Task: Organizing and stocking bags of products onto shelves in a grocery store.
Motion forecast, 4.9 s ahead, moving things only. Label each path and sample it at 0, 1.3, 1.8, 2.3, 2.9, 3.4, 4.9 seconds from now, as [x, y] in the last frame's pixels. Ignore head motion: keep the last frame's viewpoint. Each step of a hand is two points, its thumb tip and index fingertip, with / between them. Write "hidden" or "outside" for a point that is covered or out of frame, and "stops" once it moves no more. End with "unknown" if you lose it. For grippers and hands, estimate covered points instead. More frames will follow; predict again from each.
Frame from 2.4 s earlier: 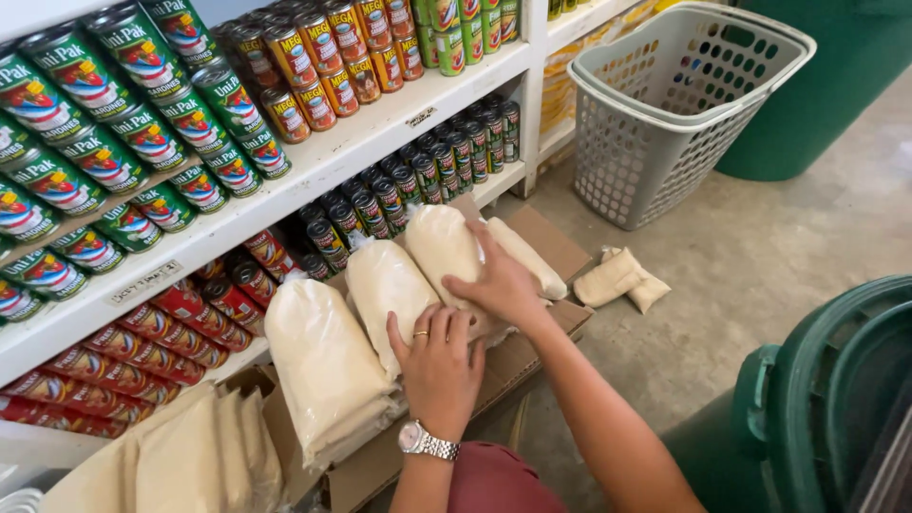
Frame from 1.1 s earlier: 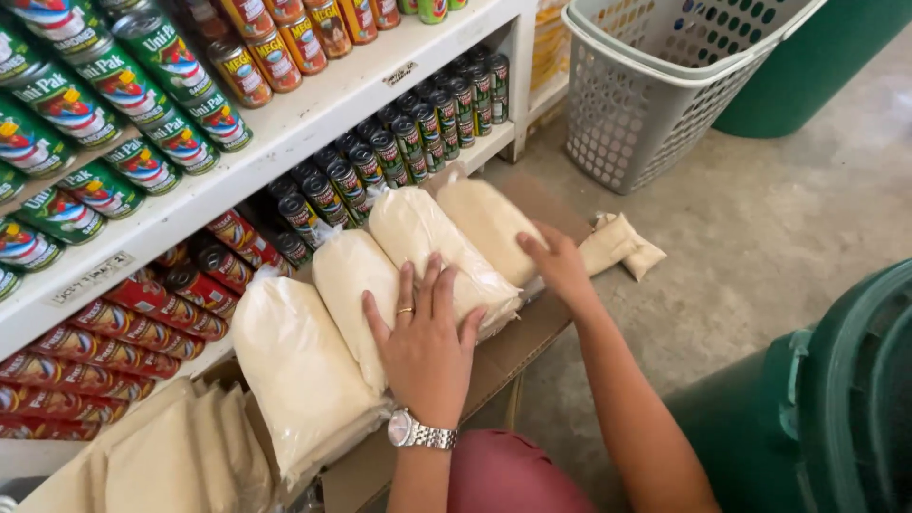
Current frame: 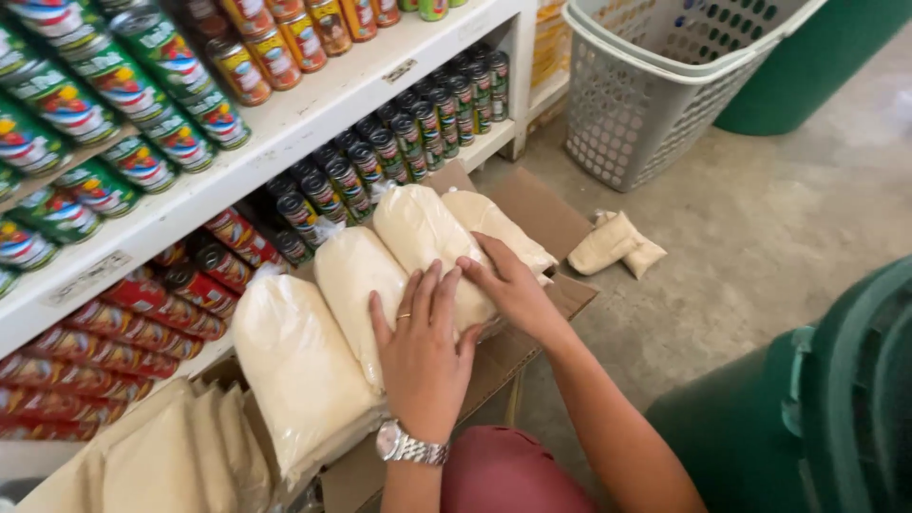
plastic bag of pale sugar: [603, 245] [603, 245] [662, 223] [586, 364] [538, 250] [486, 234] [499, 226]
plastic bag of pale sugar: [640, 254] [640, 254] [640, 254] [640, 254] [640, 254] [640, 254] [630, 225]
right hand: [467, 262]/[470, 239] [594, 270]/[598, 280] [662, 255]/[670, 256] [659, 311]/[668, 298] [549, 232]/[553, 190] [488, 217]/[479, 189] [634, 257]/[657, 231]

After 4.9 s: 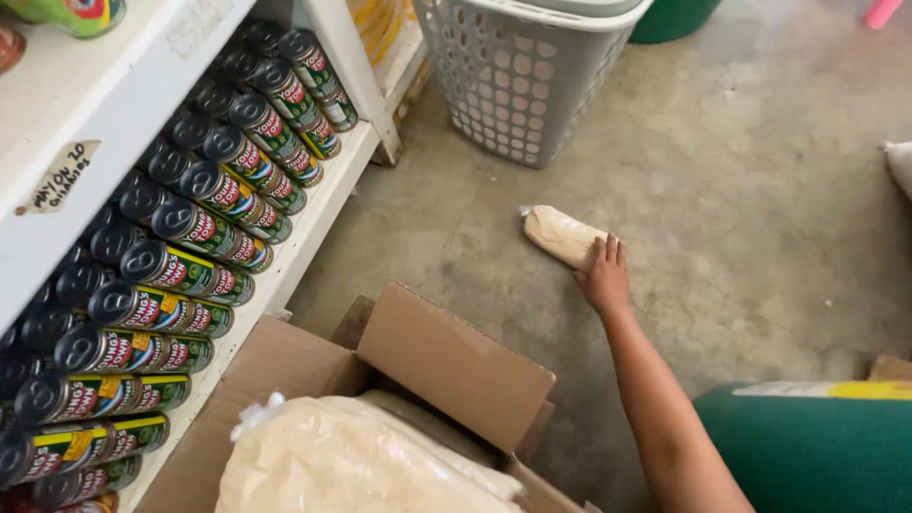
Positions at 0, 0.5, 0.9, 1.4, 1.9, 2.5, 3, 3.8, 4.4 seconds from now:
plastic bag of pale sugar: [566, 237] [578, 272] [610, 285] hidden outside [439, 382] [358, 465] [402, 373] [402, 373]
right hand: [578, 273]/[599, 238] [577, 309]/[600, 294] [626, 327]/[605, 299] outside outside [450, 339]/[440, 311] [384, 439]/[334, 369] [410, 361]/[409, 314] [349, 439]/[321, 357]

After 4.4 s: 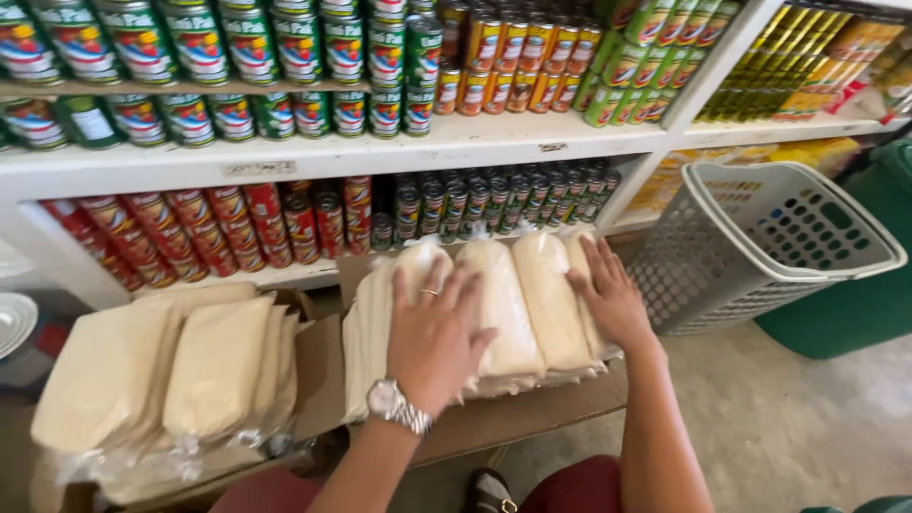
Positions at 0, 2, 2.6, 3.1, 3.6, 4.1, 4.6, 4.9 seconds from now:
plastic bag of pale sugar: hidden outside outside outside outside outside [104, 412] [156, 414]
left hand: [496, 333]/[482, 280] outside unknown
right hand: [577, 275]/[588, 239] [205, 512]/[178, 459] outside outside outside outside [206, 309]/[219, 308] [226, 331]/[249, 333]

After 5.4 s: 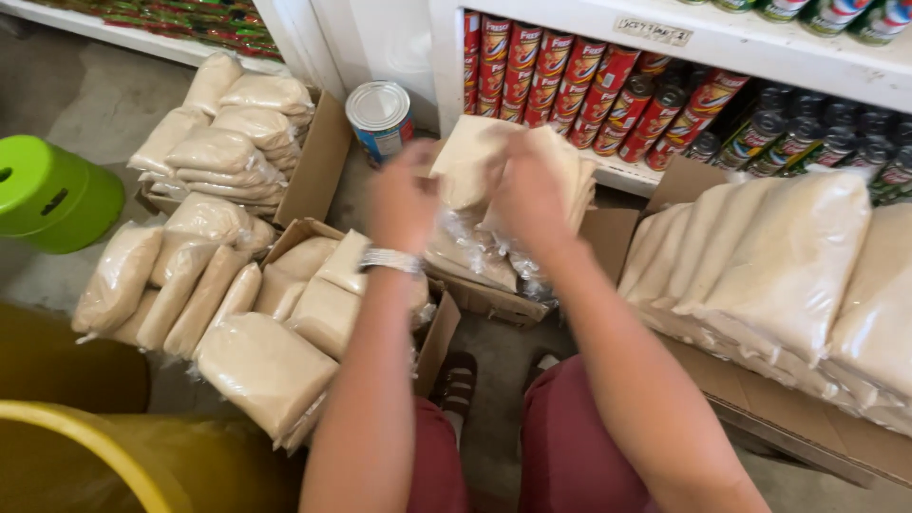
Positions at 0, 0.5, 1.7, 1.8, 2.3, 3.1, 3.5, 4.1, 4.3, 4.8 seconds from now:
plastic bag of pale sugar: [323, 315] [281, 318] [338, 156] [365, 147] [419, 120] [452, 154] [451, 159] [464, 157] [458, 163] [454, 155]
left hand: [435, 178]/[431, 145] [304, 166]/[280, 132] [346, 147]/[324, 117] [367, 141]/[340, 114] [422, 159]/[399, 136] [437, 182]/[424, 159] [438, 185]/[425, 157] [449, 178]/[432, 156] [458, 184]/[428, 151] [463, 188]/[427, 144]
right hand: [498, 176]/[496, 157] [299, 346]/[315, 318] [384, 192]/[408, 172] [398, 165]/[425, 153] [454, 125]/[500, 86] [475, 152]/[501, 113] [494, 156]/[507, 128] [520, 162]/[534, 126] [508, 161]/[513, 115] [502, 159]/[496, 144]

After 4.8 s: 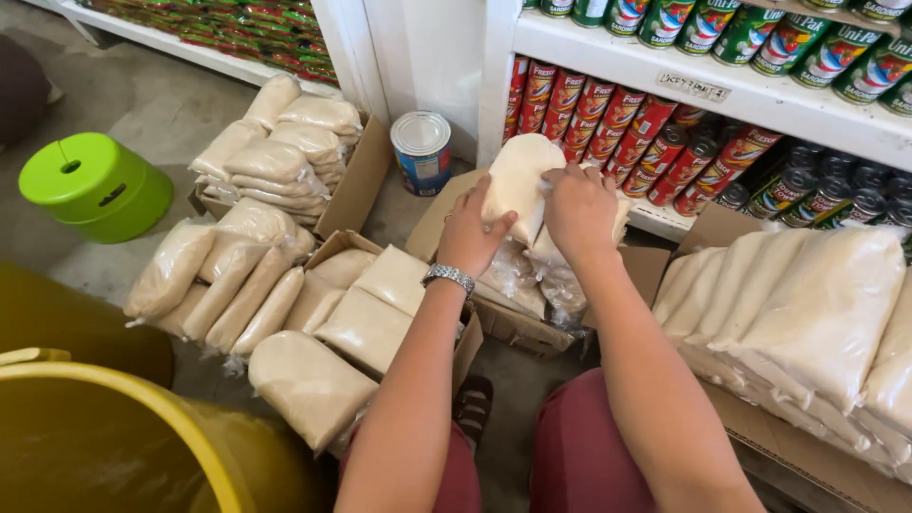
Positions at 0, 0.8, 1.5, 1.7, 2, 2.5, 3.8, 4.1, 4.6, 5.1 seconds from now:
plastic bag of pale sugar: [311, 385] [311, 385] [302, 396] [282, 401] [291, 405] [400, 190] [604, 205] [603, 204] [592, 210] [584, 216]
left hand: [514, 216]/[484, 173] [456, 206]/[450, 182] [518, 185]/[507, 146] [525, 195]/[520, 157] [492, 191]/[486, 152] [384, 165]/[365, 130] [557, 238]/[553, 198] [561, 245]/[555, 202] [559, 247]/[520, 200] [524, 194]/[491, 175]
right hand: [554, 193]/[550, 179] [522, 191]/[506, 176] [321, 403]/[337, 350] [300, 440]/[325, 346] [300, 423]/[292, 367] [428, 240]/[461, 182] [609, 187]/[609, 184] [612, 186]/[616, 174] [610, 188]/[628, 166] [592, 202]/[631, 177]

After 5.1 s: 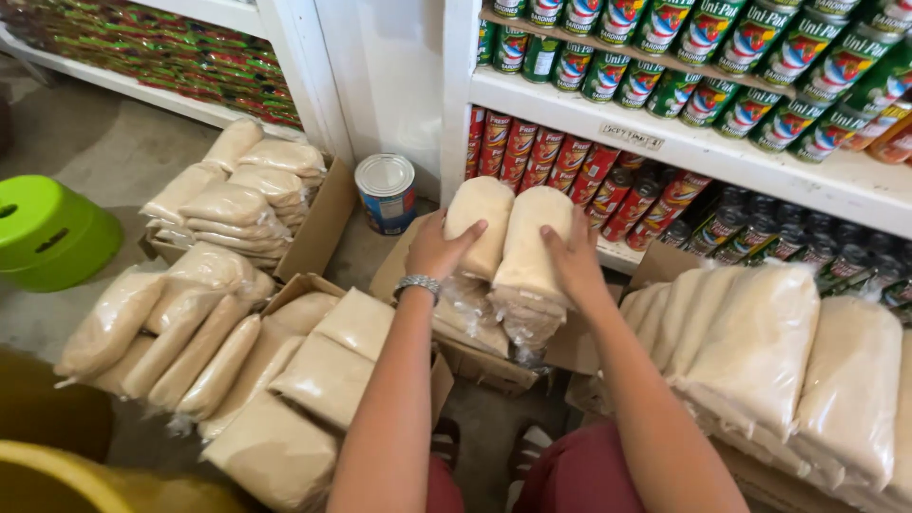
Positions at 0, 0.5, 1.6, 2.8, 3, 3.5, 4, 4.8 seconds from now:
left hand: [483, 225]/[451, 207] [500, 231]/[468, 202] [494, 224]/[470, 197] [484, 222]/[465, 224] [488, 227]/[461, 228] [486, 223]/[464, 223] [481, 233]/[462, 233] [465, 230]/[459, 223]
right hand: [546, 230]/[581, 207] [553, 233]/[588, 210] [529, 252]/[532, 216] [495, 246]/[510, 207] [487, 249]/[502, 215] [504, 235]/[528, 196] [533, 218]/[564, 190] [507, 228]/[529, 192]

